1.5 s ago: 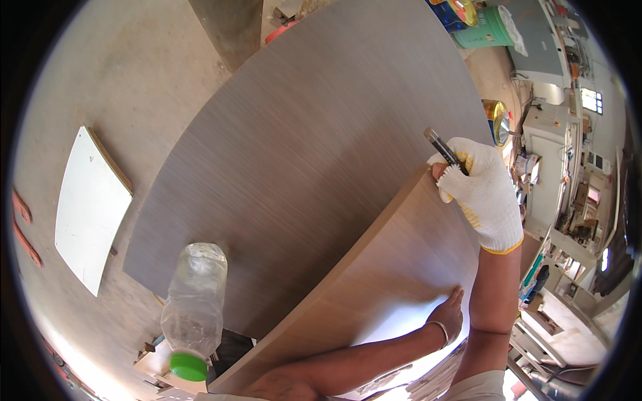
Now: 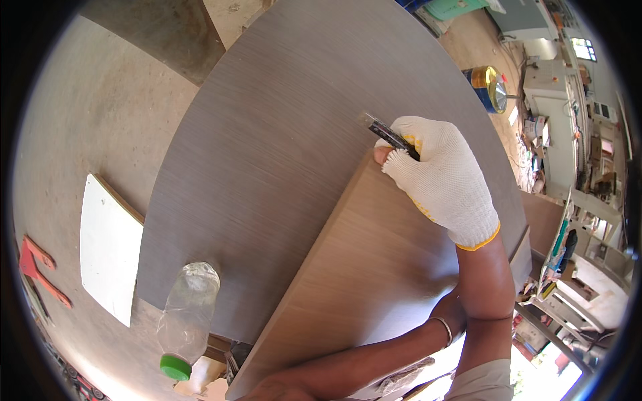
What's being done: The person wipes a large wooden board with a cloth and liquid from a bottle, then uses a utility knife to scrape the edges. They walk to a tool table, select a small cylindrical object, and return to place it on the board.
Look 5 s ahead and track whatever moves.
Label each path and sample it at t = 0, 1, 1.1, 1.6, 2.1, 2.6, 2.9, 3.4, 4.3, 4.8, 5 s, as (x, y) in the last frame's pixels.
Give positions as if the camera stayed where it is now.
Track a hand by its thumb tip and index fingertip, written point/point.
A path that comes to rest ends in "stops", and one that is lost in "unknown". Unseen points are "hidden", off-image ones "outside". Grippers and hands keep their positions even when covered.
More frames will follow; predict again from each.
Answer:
dark wax filler stick: (389, 135) (377, 136) (374, 136) (394, 128) (379, 127) (384, 114) (373, 116) (439, 96) (433, 97) (428, 96) (405, 94)
left hand: (474, 298)/(481, 293) (456, 302)/(459, 305) (456, 302)/(459, 305) (450, 301)/(459, 298) (451, 299)/(459, 300) (450, 301)/(459, 300) (449, 307)/(455, 305) (443, 314)/(448, 308) (445, 313)/(448, 307) (446, 310)/(450, 306) (449, 311)/(454, 307)
right hand: (388, 153)/(392, 158) (381, 149)/(389, 153) (380, 149)/(388, 153) (394, 145)/(394, 151) (375, 145)/(388, 152) (380, 141)/(383, 148) (372, 146)/(371, 147) (459, 73)/(392, 73) (449, 82)/(382, 86) (424, 87)/(376, 94) (397, 120)/(369, 116)

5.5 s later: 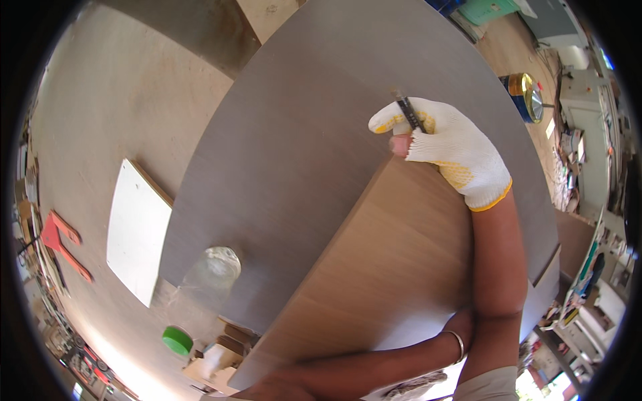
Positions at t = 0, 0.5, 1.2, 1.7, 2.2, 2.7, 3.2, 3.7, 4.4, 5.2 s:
dark wax filler stick: (409, 112) (420, 110) (422, 112) (430, 118) (428, 114) (424, 112) (526, 130) outside outside (444, 391)
left hand: (479, 316)/(485, 321) (490, 317)/(495, 320) (490, 317)/(499, 314) (498, 316)/(506, 311) (490, 313)/(499, 309) (494, 306)/(506, 301) (483, 298)/(498, 289) (458, 280)/(472, 276) (366, 329)/(382, 322) (393, 315)/(395, 311)
right hand: (406, 149)/(385, 127) (408, 150)/(390, 121) (415, 120)/(407, 130) (408, 147)/(411, 145) (409, 141)/(408, 144) (408, 146)/(406, 140) (531, 134)/(505, 125) outside outside (446, 389)/(447, 385)

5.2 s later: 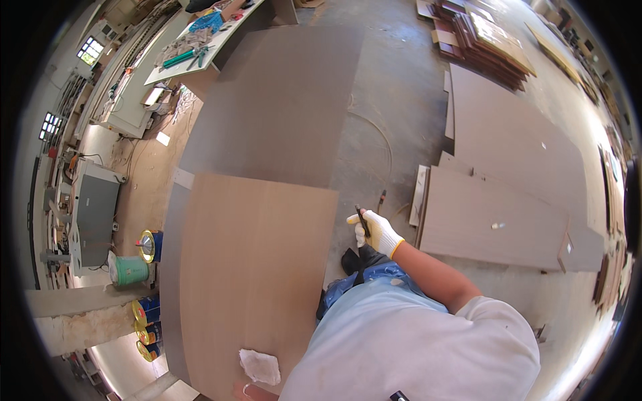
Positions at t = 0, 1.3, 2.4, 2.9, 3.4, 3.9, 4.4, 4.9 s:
dark wax filler stick: (362, 221) (395, 22) (257, 27) (242, 31) (232, 33) stops
left hand: (235, 373)/(227, 378) (398, 22)/(400, 25) (261, 31)/(261, 36) (243, 35)/(241, 40) (238, 37)/(236, 39) (225, 40)/(223, 41) (228, 37)/(222, 39) (216, 40)/(213, 41)
right hand: (364, 210)/(350, 222) (405, 27)/(398, 31) (335, 6)/(334, 12) (308, 0)/(307, 6) (296, 2)/(297, 7) (299, 3)/(300, 7) (302, 8)/(303, 12) (308, 12)/(308, 17)

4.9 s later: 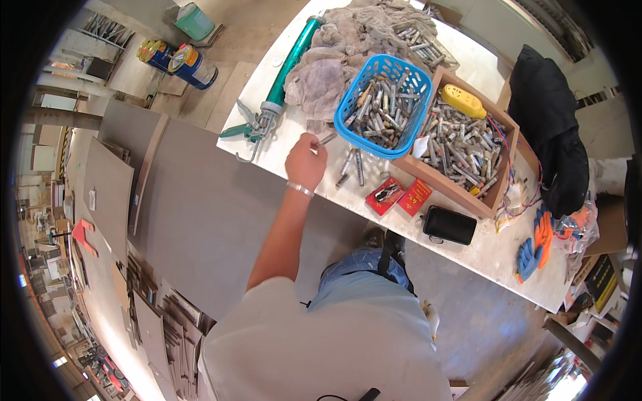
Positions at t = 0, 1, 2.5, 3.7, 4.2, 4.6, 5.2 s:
gray wax filler stick: (325, 140) (306, 189) (337, 182) (380, 106) (299, 105) (325, 161) hidden
left hand: (321, 146)/(315, 142) (314, 190)/(328, 170) (333, 167)/(331, 162) (376, 118)/(366, 109) (287, 100)/(288, 102) (319, 162)/(315, 161) (342, 170)/(340, 163)
right hand: (428, 305)/(423, 299) (429, 298)/(425, 295) (432, 308)/(428, 306) (434, 292)/(430, 289) (450, 278)/(443, 276) (455, 273)/(449, 273) (458, 268)/(453, 267)

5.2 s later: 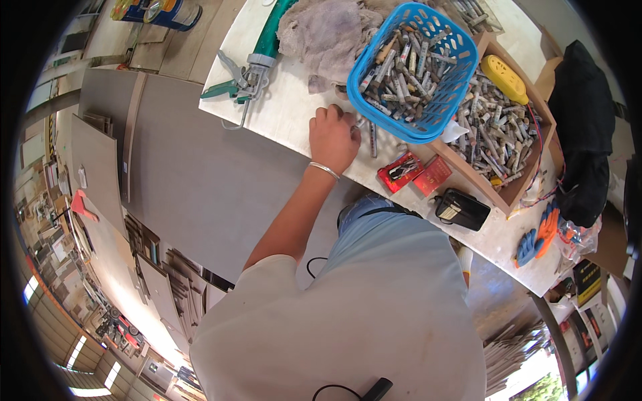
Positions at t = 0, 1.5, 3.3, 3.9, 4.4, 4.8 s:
left hand: (353, 132)/(350, 123) (364, 142)/(366, 137) (389, 136)/(390, 129) (312, 117)/(304, 114) (337, 102)/(338, 90) (374, 71)/(369, 59)
right hand: (460, 236)/(456, 234) (444, 235)/(442, 231) (412, 265)/(410, 260) (416, 264)/(416, 259) (441, 250)/(437, 246) (449, 235)/(443, 234)

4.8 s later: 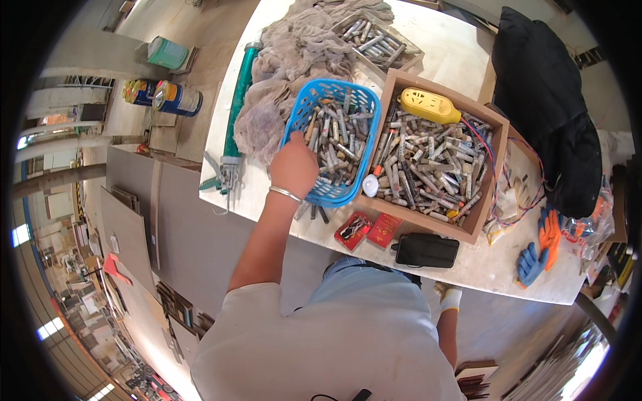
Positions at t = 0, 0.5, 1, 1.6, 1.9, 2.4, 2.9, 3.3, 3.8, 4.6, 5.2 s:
left hand: (306, 151)/(301, 142) (313, 157)/(315, 136) (323, 164)/(326, 156) (329, 163)/(326, 160) (332, 149)/(341, 136) (341, 139)/(357, 125) (376, 166)/(401, 163) (382, 172)/(402, 169) (380, 170)/(396, 162) (427, 175)/(455, 175) (406, 180)/(412, 169)
right hand: (451, 272)/(445, 273) (445, 280)/(440, 279) (448, 280)/(443, 278) (447, 279)/(442, 276) (445, 280)/(440, 278) (433, 283)/(431, 279) (432, 279)/(429, 275) (422, 286)/(419, 280) stops

